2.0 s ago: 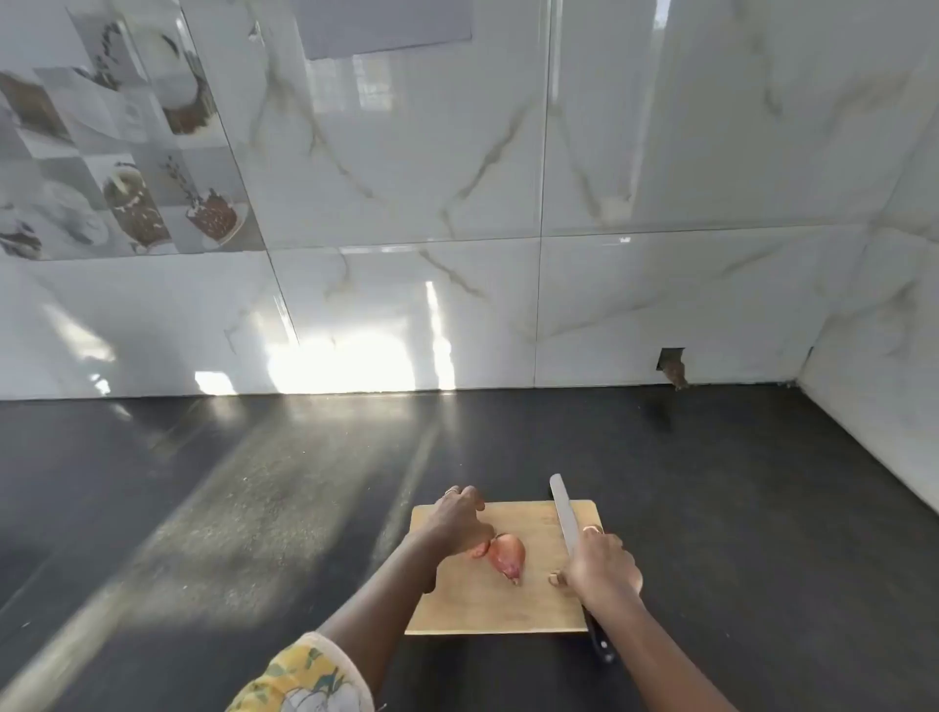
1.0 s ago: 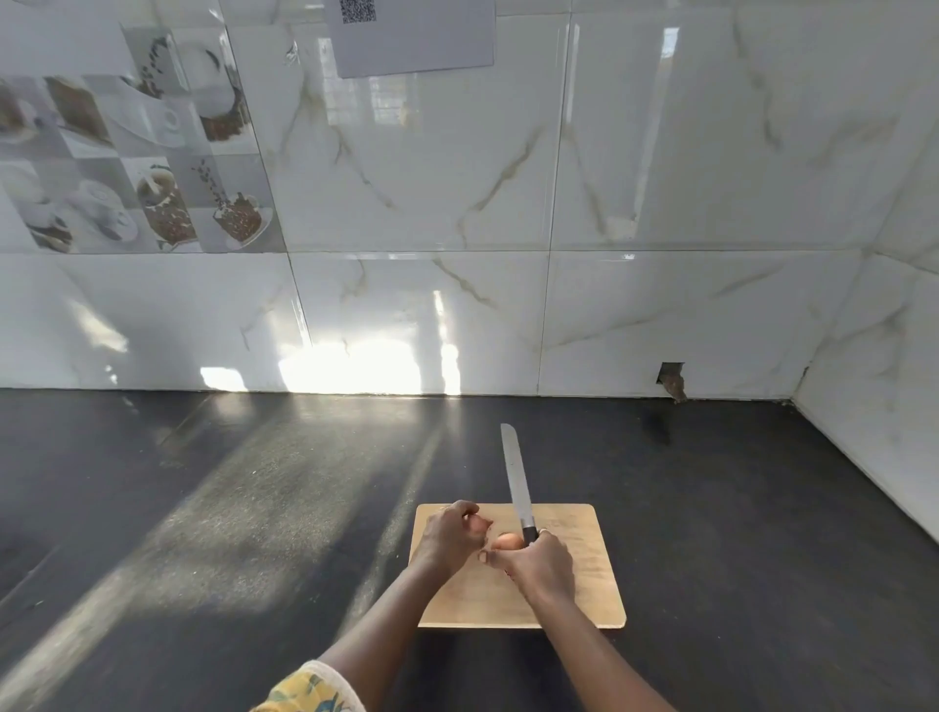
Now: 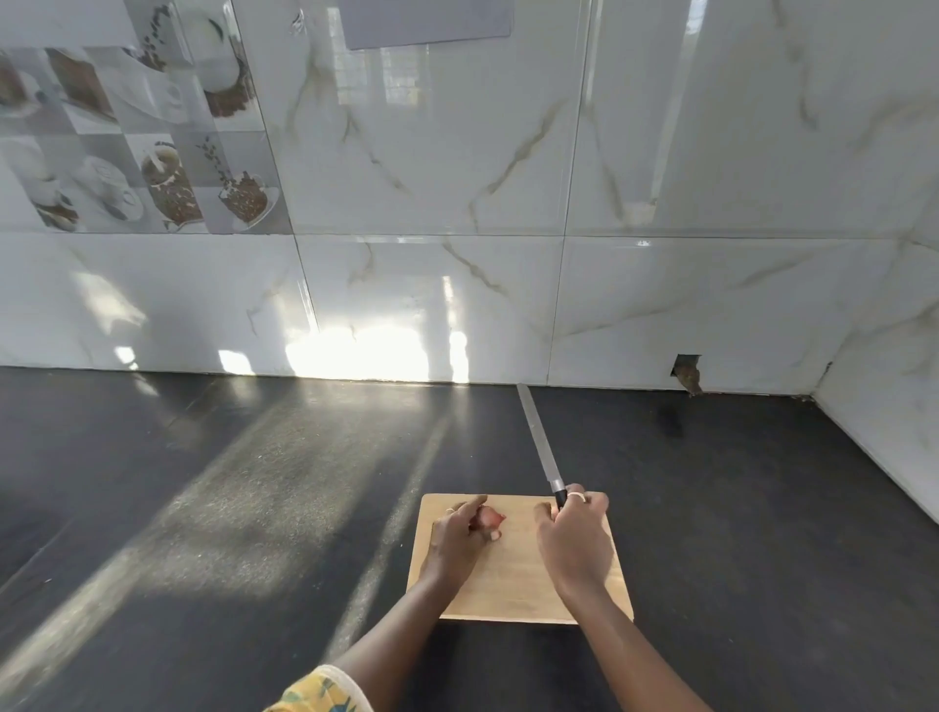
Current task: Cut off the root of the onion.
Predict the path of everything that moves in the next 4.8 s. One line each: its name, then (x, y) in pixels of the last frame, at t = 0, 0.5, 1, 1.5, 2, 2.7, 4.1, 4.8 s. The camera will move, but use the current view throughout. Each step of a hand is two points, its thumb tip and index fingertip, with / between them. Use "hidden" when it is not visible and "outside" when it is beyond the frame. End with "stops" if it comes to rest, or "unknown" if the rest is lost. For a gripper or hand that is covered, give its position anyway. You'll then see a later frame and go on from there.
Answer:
knife with black handle: (550, 465) (506, 520) (501, 521) (497, 499) (499, 511) stops
small red onion: (489, 518) (488, 517) (486, 516) (486, 514) (487, 516) (487, 515) (492, 499) (490, 507)
left hand: (489, 532)/(487, 498) (480, 520)/(484, 499) (479, 520)/(485, 509) (483, 522)/(484, 505) (484, 518)/(481, 500) (480, 521)/(482, 500) (492, 489)/(496, 487) (489, 505)/(496, 502)
right hand: (546, 503)/(561, 493) (508, 556)/(510, 537) (509, 553)/(501, 532) (501, 522)/(489, 520) (503, 536)/(493, 535) (499, 533)/(494, 532) (503, 541)/(499, 525) (496, 534)/(494, 525)

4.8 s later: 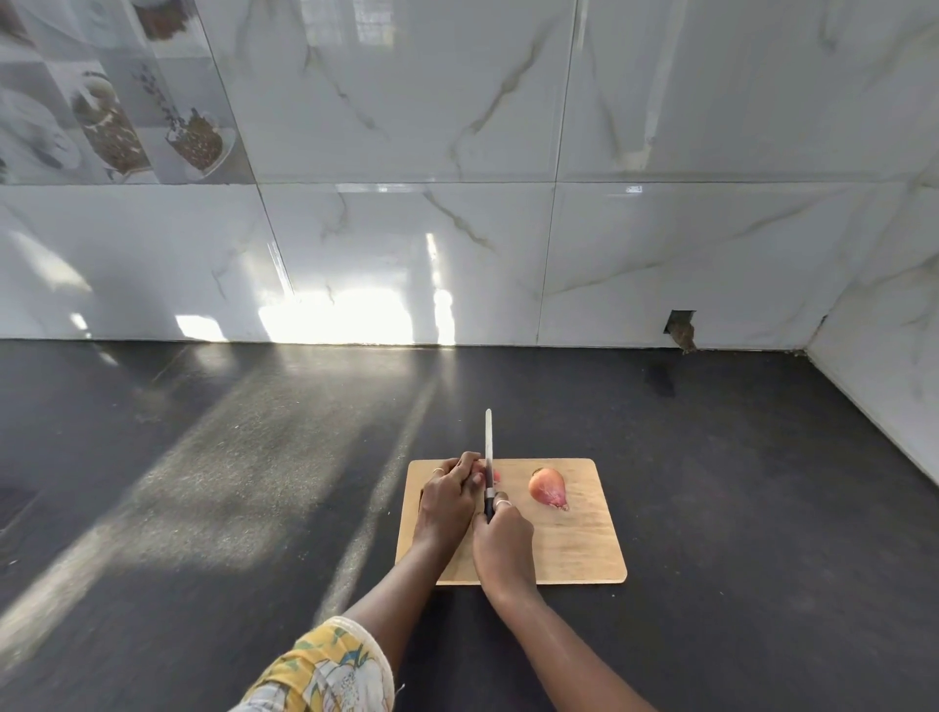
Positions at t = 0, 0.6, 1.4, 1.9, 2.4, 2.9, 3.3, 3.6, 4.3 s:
knife with black handle: (489, 476) (488, 474) (490, 477) (494, 486) (487, 491) (496, 451) (497, 447) (502, 453) (516, 454)
small red onion: (480, 471) (480, 471) (478, 471) (472, 472) (469, 472) (468, 475) (460, 474) (468, 473) (481, 479)
left hand: (479, 469)/(486, 466) (478, 467)/(485, 463) (474, 470)/(479, 461) (465, 472)/(477, 465) (462, 474)/(472, 464) (457, 475)/(471, 457) (451, 477)/(467, 457) (468, 468)/(473, 454) (475, 463)/(489, 472)
right hand: (486, 499)/(484, 490) (487, 491)/(482, 493) (485, 493)/(480, 501) (491, 511)/(496, 495) (489, 517)/(482, 515) (472, 482)/(481, 485) (479, 481)/(485, 487) (488, 484)/(502, 492) (488, 486)/(497, 494)

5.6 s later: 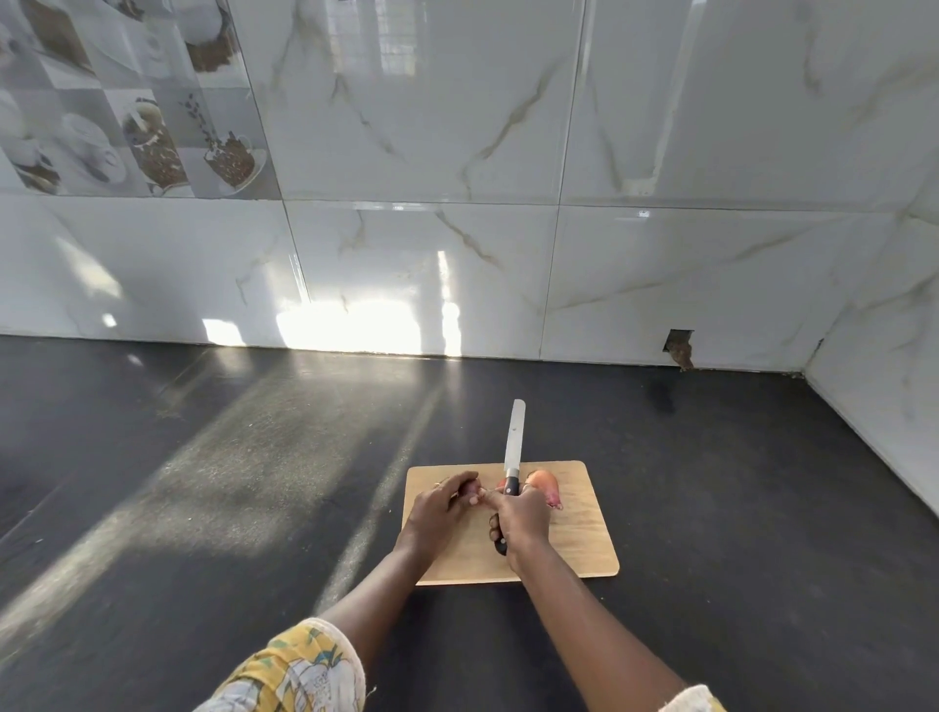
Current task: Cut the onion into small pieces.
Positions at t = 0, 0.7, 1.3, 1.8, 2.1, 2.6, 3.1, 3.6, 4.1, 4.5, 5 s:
knife with black handle: (512, 470) (489, 482) (485, 483) (482, 477) (480, 474) (483, 475) (481, 471) (482, 488) (477, 471) (479, 491) (482, 496)
left hand: (471, 495)/(473, 475) (468, 480)/(469, 465) (471, 472)/(467, 472) (470, 474)/(463, 477) (472, 473)/(464, 477) (475, 472)/(467, 474) (472, 478)/(464, 474) (468, 469)/(466, 470) (467, 472)/(469, 470) (460, 483)/(469, 470) (466, 486)/(472, 459)
right hand: (481, 493)/(497, 497) (491, 500)/(492, 505) (490, 510)/(486, 524) (494, 507)/(483, 503) (483, 499)/(476, 497) (492, 504)/(483, 497) (490, 502)/(483, 497) (495, 517)/(491, 506) (485, 501)/(479, 495) (487, 520)/(481, 513) (485, 527)/(487, 517)

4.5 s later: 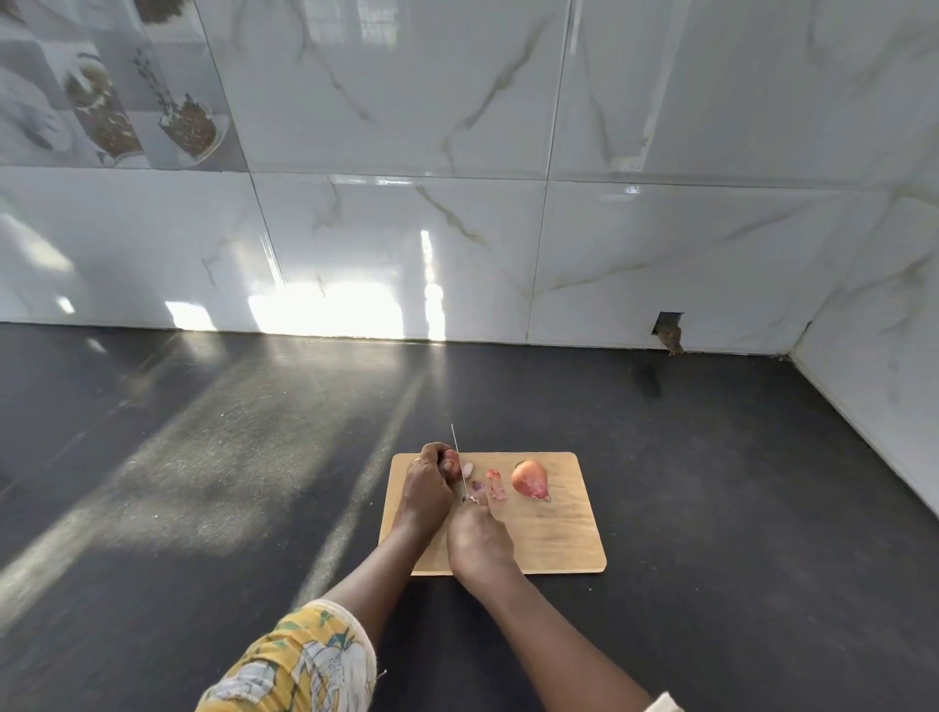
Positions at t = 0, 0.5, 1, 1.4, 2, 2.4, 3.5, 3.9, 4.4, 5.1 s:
knife with black handle: (464, 482) (467, 487) (460, 473) (459, 466) (459, 471) (460, 470) (489, 461) (499, 475) (566, 480) (558, 481)
left hand: (444, 474)/(453, 460) (451, 476)/(457, 448) (443, 453)/(446, 451) (446, 452)/(449, 454) (434, 456)/(449, 456) (443, 455)/(448, 440) (445, 475)/(446, 450) (463, 488)/(453, 455) (455, 474)/(451, 445) (475, 497)/(455, 455)
right hand: (472, 512)/(466, 504) (471, 520)/(472, 508) (471, 517)/(474, 479) (468, 501)/(461, 480) (468, 502)/(463, 491) (466, 499)/(461, 486) (495, 498)/(508, 462) (518, 520)/(517, 483) (575, 517)/(583, 482) (568, 511)/(575, 488)

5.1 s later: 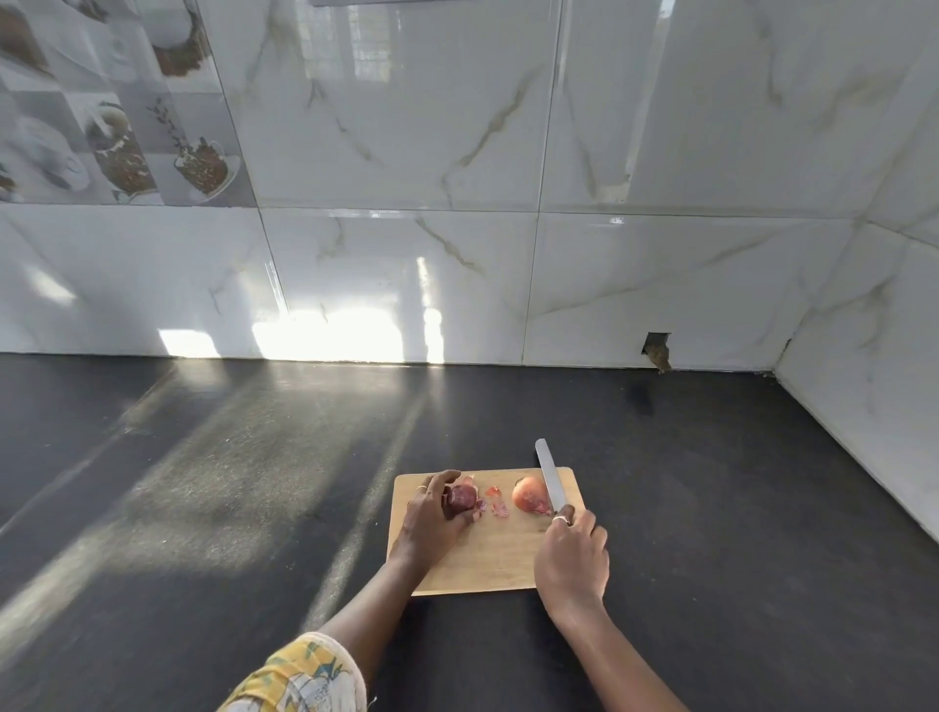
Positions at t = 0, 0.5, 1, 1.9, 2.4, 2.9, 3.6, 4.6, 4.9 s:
knife with black handle: (558, 496) (561, 473) (570, 479) (538, 497) (535, 496) (534, 487) (533, 487) (526, 502) (525, 500)
orange-pink onion: (531, 495) (531, 495) (535, 497) (521, 486) (521, 484) (522, 482) (519, 480) stops
left hand: (478, 515)/(457, 474) (511, 506)/(501, 463) (532, 516)/(537, 473) (510, 490)/(516, 482) (514, 482)/(506, 475) (516, 486)/(511, 484) (515, 477)/(520, 479) (512, 477)/(519, 486) (505, 482)/(508, 490)
right hand: (568, 526)/(574, 503) (555, 495)/(563, 507) (564, 510)/(561, 516) (546, 519)/(547, 531) (545, 522)/(539, 526) (544, 513)/(537, 514) (541, 510)/(530, 506) (545, 536)/(529, 523) (540, 538)/(535, 524)

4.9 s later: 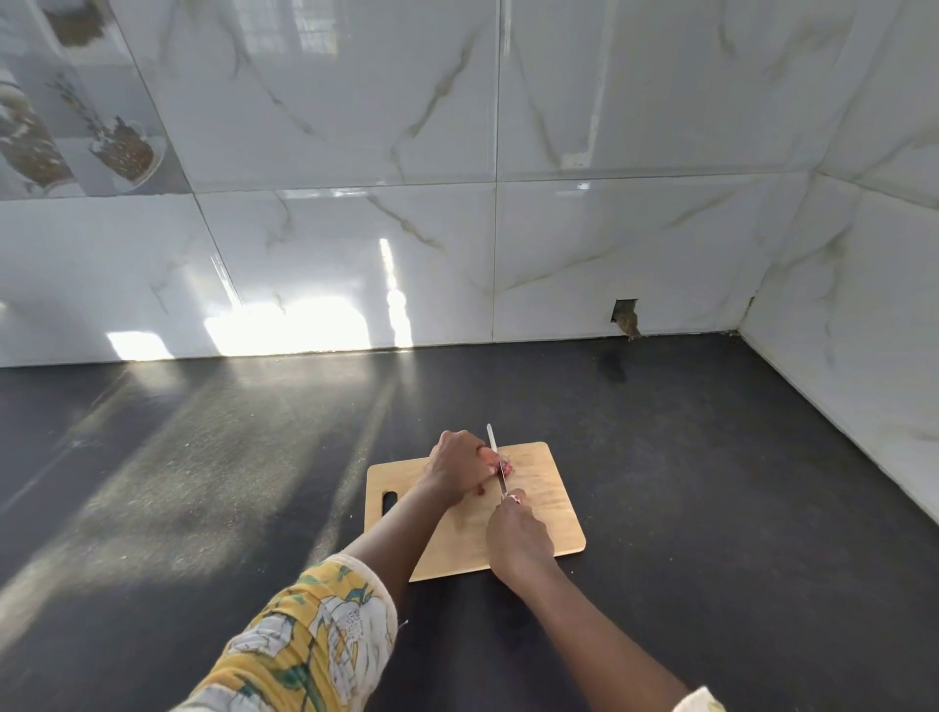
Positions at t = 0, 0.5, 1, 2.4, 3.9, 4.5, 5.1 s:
knife with black handle: (500, 479) (502, 478) (503, 470) (497, 456) (529, 459) (527, 459) (514, 460)
left hand: (480, 462)/(484, 470) (486, 456)/(484, 459) (485, 438)/(482, 451) (468, 462)/(487, 450) (489, 446)/(507, 448) (491, 466)/(504, 446) (478, 472)/(491, 445)
right hand: (518, 515)/(512, 501) (518, 510)/(514, 500) (512, 499)/(508, 497) (506, 484)/(498, 477) (538, 480)/(537, 484) (533, 483)/(533, 487) (518, 483)/(517, 487)

